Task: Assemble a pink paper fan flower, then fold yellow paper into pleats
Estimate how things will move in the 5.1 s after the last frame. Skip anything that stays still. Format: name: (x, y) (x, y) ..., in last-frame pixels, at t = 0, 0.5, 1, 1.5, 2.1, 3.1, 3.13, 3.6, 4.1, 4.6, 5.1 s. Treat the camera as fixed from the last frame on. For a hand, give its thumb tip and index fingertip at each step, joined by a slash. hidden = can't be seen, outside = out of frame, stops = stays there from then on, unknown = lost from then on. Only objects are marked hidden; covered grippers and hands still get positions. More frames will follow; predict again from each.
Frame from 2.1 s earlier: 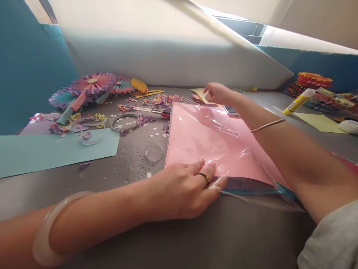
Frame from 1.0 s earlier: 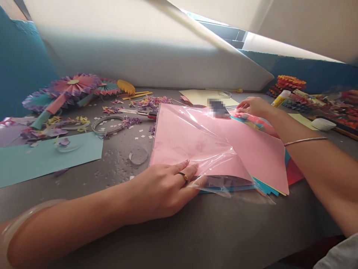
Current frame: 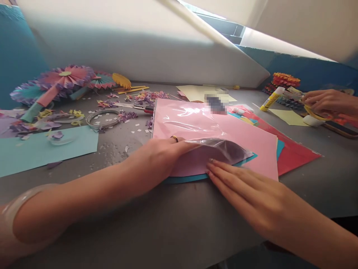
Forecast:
pack of colored paper in clear plastic sleeve: (193, 132) (190, 133) (190, 128) (190, 126) (191, 130) (189, 126) (189, 126) (189, 125) (188, 125) (188, 125) (187, 121)
left hand: (183, 153)/(203, 147) (189, 164)/(204, 159) (183, 148)/(195, 143) (185, 146)/(193, 142) (181, 159)/(197, 157) (185, 154)/(196, 149) (185, 155)/(196, 150) (187, 158)/(201, 152) (183, 155)/(197, 152) (185, 155)/(199, 152) (189, 152)/(198, 151)
right hand: (238, 200)/(210, 181) (232, 175)/(211, 165) (230, 155)/(210, 148) (230, 166)/(209, 164) (224, 169)/(207, 169) (229, 165)/(212, 161) (228, 164)/(212, 160) (232, 151)/(214, 154) (227, 153)/(212, 154) (220, 163)/(210, 160) (223, 139)/(216, 135)

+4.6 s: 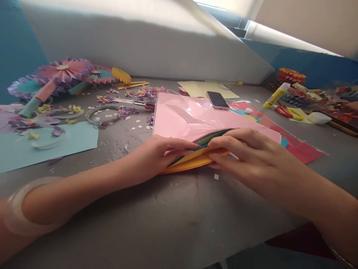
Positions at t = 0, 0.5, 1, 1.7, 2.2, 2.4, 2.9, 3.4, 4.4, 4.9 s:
left hand: (188, 152)/(201, 149) (191, 148)/(201, 148) (195, 160)/(201, 147) (187, 150)/(202, 147) (190, 152)/(198, 148) (192, 163)/(202, 152) (186, 154)/(206, 147) (188, 154)/(207, 144) (180, 161)/(209, 150) (184, 162)/(208, 151)
right hand: (224, 160)/(213, 157) (227, 135)/(220, 131) (227, 142)/(224, 141) (228, 146)/(223, 142) (229, 157)/(222, 156) (227, 164)/(224, 156) (225, 162)/(220, 148) (229, 159)/(217, 156) (217, 160)/(210, 165) (214, 154)/(213, 165)

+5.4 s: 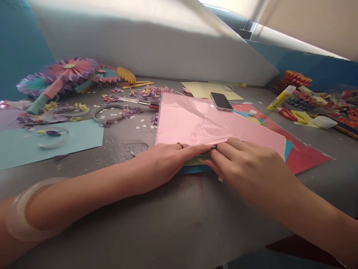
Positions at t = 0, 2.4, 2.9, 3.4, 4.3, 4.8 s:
light green paper sheet: (197, 160) hidden hidden (196, 100) (75, 169) (75, 169)
left hand: (187, 159)/(211, 145) (204, 182)/(210, 166) (202, 188)/(209, 167) (199, 178)/(209, 167) (192, 166)/(209, 167) (191, 165)/(211, 159)

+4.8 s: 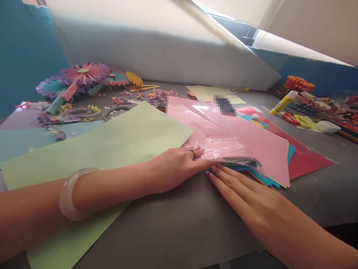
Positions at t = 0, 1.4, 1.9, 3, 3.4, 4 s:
pack of colored paper in clear plastic sleeve: (206, 132) (205, 125) (201, 121) (201, 123) (201, 121) (204, 130)
left hand: (197, 164)/(217, 160) (195, 156)/(209, 139) (196, 144)/(205, 131) (205, 155)/(208, 135) (196, 151)/(205, 131) (205, 173)/(210, 142)
right hand: (245, 198)/(214, 181) (238, 153)/(224, 156) (225, 153)/(212, 142) (231, 151)/(218, 145) (235, 139)/(224, 135) (243, 159)/(226, 157)

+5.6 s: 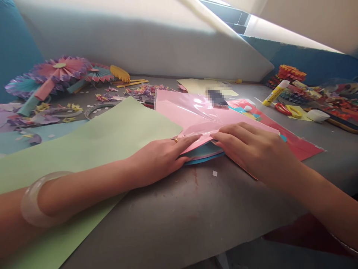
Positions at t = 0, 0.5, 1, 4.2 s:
pack of colored paper in clear plastic sleeve: (191, 122) (191, 119) (193, 122) (160, 98)
large yellow paper sheets: hidden (193, 150) (189, 157) (192, 174)
left hand: (183, 156)/(198, 137) (177, 149)/(199, 129) (179, 147)/(201, 136) unknown
right hand: (226, 141)/(213, 139) (227, 149)/(213, 147) (214, 158)/(196, 152) (220, 93)/(223, 102)

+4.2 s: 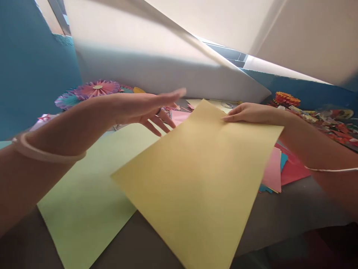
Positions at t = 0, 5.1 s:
large yellow paper sheets: (204, 183) (159, 201)

